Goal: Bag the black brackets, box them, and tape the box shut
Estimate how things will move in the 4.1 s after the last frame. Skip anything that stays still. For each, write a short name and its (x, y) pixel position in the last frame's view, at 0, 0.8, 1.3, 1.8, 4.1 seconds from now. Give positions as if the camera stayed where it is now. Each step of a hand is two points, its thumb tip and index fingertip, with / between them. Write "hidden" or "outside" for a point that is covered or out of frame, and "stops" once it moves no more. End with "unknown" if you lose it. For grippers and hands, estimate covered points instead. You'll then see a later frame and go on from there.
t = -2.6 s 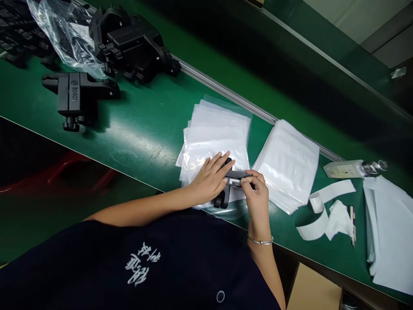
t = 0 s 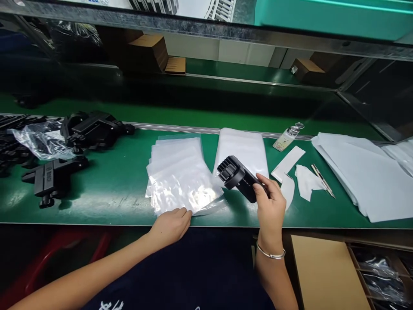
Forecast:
black bracket: (241, 178) (265, 198) hidden hidden outside
clear plastic bag: (186, 191) (187, 193) (186, 189) (188, 192) outside
left hand: (186, 216)/(188, 219) (182, 199)/(180, 205) (161, 192)/(162, 193) (199, 194)/(203, 199) unknown
right hand: (256, 183)/(256, 175) (265, 189)/(251, 172) unknown

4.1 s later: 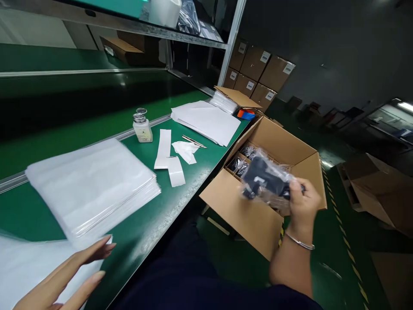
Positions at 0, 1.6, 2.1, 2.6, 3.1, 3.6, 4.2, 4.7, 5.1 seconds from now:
black bracket: hidden hidden outside outside outside (7, 304) outside outside hidden

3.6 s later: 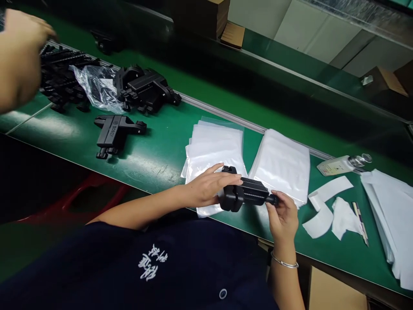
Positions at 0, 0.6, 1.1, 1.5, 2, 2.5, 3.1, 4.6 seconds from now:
black bracket: (244, 192) (239, 193) (236, 189) (231, 190) (234, 191) (231, 189) (236, 183) (242, 181)
left hand: (228, 199)/(243, 181) (227, 199)/(245, 182) (226, 198)/(244, 195) (223, 185)/(226, 163) (227, 198)/(226, 169) (228, 181)/(225, 164) (228, 159)/(230, 161) (233, 167)/(232, 159)
right hand: (267, 203)/(274, 193) (255, 209)/(254, 199) (252, 203)/(245, 207) (272, 208)/(274, 191) (271, 198)/(259, 199) (264, 201)/(258, 197) (260, 196)/(259, 189) (269, 186)/(261, 185)

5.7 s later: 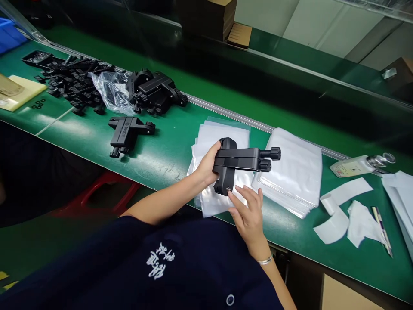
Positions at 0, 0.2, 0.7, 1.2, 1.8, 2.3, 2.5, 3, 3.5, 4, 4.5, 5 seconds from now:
black bracket: (236, 161) (238, 163) (264, 195) (259, 200) (258, 195) (248, 189) (238, 189) (242, 182) (271, 192) stops
white label backing strip: (333, 225) (333, 225) (333, 225) (333, 225) (333, 225) (333, 225) (333, 225) (346, 221) (297, 206) (272, 222) (264, 218) (268, 209)
small black-and-white label: hidden hidden hidden hidden hidden hidden hidden hidden (328, 199) (300, 219) (296, 213) (336, 215)
left hand: (220, 139)/(227, 147) (223, 140)/(230, 149) (250, 195)/(262, 160) (259, 178)/(265, 170) (234, 204)/(246, 168) (228, 169)/(237, 183) (234, 166)/(241, 175) (239, 164)/(235, 158) (282, 194)/(277, 187) (310, 225)/(291, 218) (291, 212)/(285, 215) (287, 212)/(287, 205)
right hand: (232, 207)/(227, 195) (247, 208)/(253, 189) (276, 191)/(266, 185) (266, 193)/(256, 190) (279, 215)/(280, 187) (275, 199)/(269, 195) (247, 204)/(259, 194) (342, 224)/(337, 213) (324, 222)/(326, 213) (303, 224)/(296, 225) (305, 223)/(302, 220) (318, 233)/(323, 226)

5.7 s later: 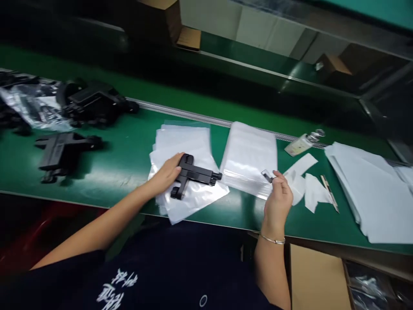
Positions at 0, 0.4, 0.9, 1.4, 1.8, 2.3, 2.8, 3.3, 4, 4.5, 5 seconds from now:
black bracket: (192, 174) (181, 179) (174, 177) (175, 177) (178, 177) (190, 177) (188, 182) (190, 184) (212, 189) (247, 194) (244, 199)
small black-and-white label: (267, 177) (202, 186) (201, 185) (200, 185) (201, 185) (204, 185) (201, 186) (202, 182) (220, 190) (245, 191) (242, 194)
left hand: (179, 168)/(183, 154) (188, 185)/(194, 166) (188, 185)/(195, 166) (188, 184)/(194, 166) (187, 189)/(198, 188) (194, 190)/(201, 188) (191, 192)/(197, 190) (177, 170)/(184, 157) (203, 179)/(211, 160) (179, 195)/(179, 200) (178, 184)/(178, 187)
right hand: (274, 180)/(270, 184) (207, 180)/(208, 186) (204, 180)/(206, 186) (204, 180)/(207, 186) (211, 179)/(211, 180) (213, 186)/(215, 175) (214, 186)/(215, 176) (214, 188)/(214, 172) (231, 200)/(240, 182) (251, 203)/(263, 188) (248, 205)/(261, 188)

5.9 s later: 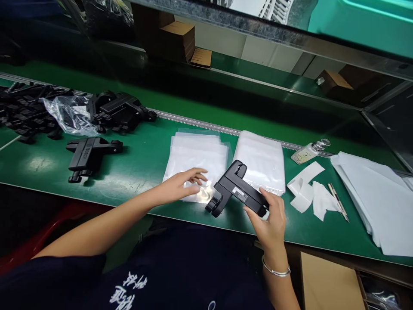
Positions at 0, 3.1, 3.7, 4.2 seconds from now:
black bracket: (236, 189) (210, 204) (229, 179) (247, 192)
clear plastic bag: (195, 178) (197, 175) (198, 162) (224, 176)
small black-and-white label: (239, 194) (217, 202) hidden hidden
left hand: (202, 190)/(208, 175) (195, 184)/(195, 188) (219, 208)/(230, 204) (267, 269)/(276, 254)
right hand: (246, 204)/(259, 188) (228, 208)/(225, 194) (235, 196)/(240, 184) (250, 222)/(247, 208)

